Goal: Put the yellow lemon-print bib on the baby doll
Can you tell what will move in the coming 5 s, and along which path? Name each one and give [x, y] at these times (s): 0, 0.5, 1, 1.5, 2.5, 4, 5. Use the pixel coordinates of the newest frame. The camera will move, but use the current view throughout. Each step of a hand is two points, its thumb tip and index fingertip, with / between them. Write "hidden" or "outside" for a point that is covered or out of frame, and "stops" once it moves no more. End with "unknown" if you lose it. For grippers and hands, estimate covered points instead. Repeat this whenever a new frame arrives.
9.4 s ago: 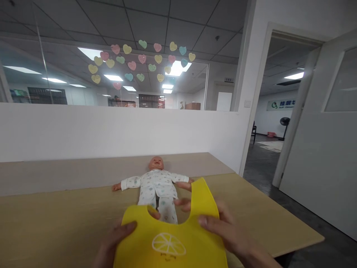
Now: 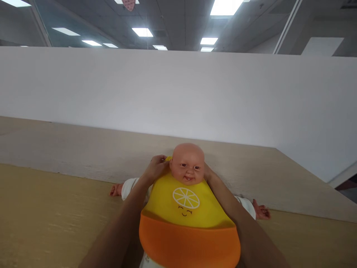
yellow lemon-print bib: [187, 216] [185, 215] [185, 215] [184, 210] [183, 208] [180, 198] [181, 197]
baby doll in white pajamas: [187, 170] [185, 168] [184, 168] [183, 168] [182, 256] [179, 235] [179, 235]
left hand: [174, 163]/[170, 165] [172, 162]/[176, 158] [168, 161]/[175, 161] [169, 164]/[174, 166] [172, 163]/[171, 169] [168, 168]/[167, 168] [130, 197]/[140, 186]

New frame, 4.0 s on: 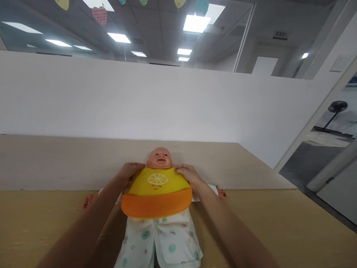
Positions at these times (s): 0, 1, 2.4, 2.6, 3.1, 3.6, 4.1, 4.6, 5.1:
left hand: [147, 168]/[146, 169] [110, 200]/[120, 189] outside outside outside unknown
right hand: [176, 172]/[174, 169] [210, 198]/[203, 187] outside/[206, 264] outside/[208, 263] outside/[210, 262] outside/[210, 261] outside/[207, 260] outside/[208, 260] outside

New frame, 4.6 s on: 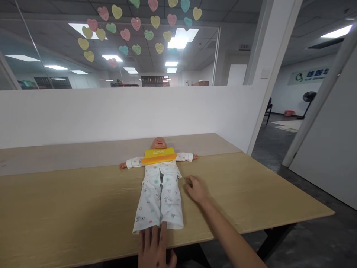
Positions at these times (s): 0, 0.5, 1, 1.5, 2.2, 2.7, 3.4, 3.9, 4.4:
left hand: [161, 247]/[164, 224] [161, 244]/[165, 223] [167, 249]/[170, 226] [147, 235]/[151, 224] [143, 185]/[143, 189] [142, 183]/[144, 181] [143, 184]/[143, 182] [144, 180]/[145, 175] [140, 183]/[140, 180]
right hand: [188, 186]/[186, 180] [180, 229]/[180, 200] [188, 220]/[186, 201] [190, 216]/[183, 200] [179, 177]/[176, 172] [178, 178]/[178, 173] [178, 179]/[177, 175] [175, 178]/[177, 176] [178, 180]/[178, 178]

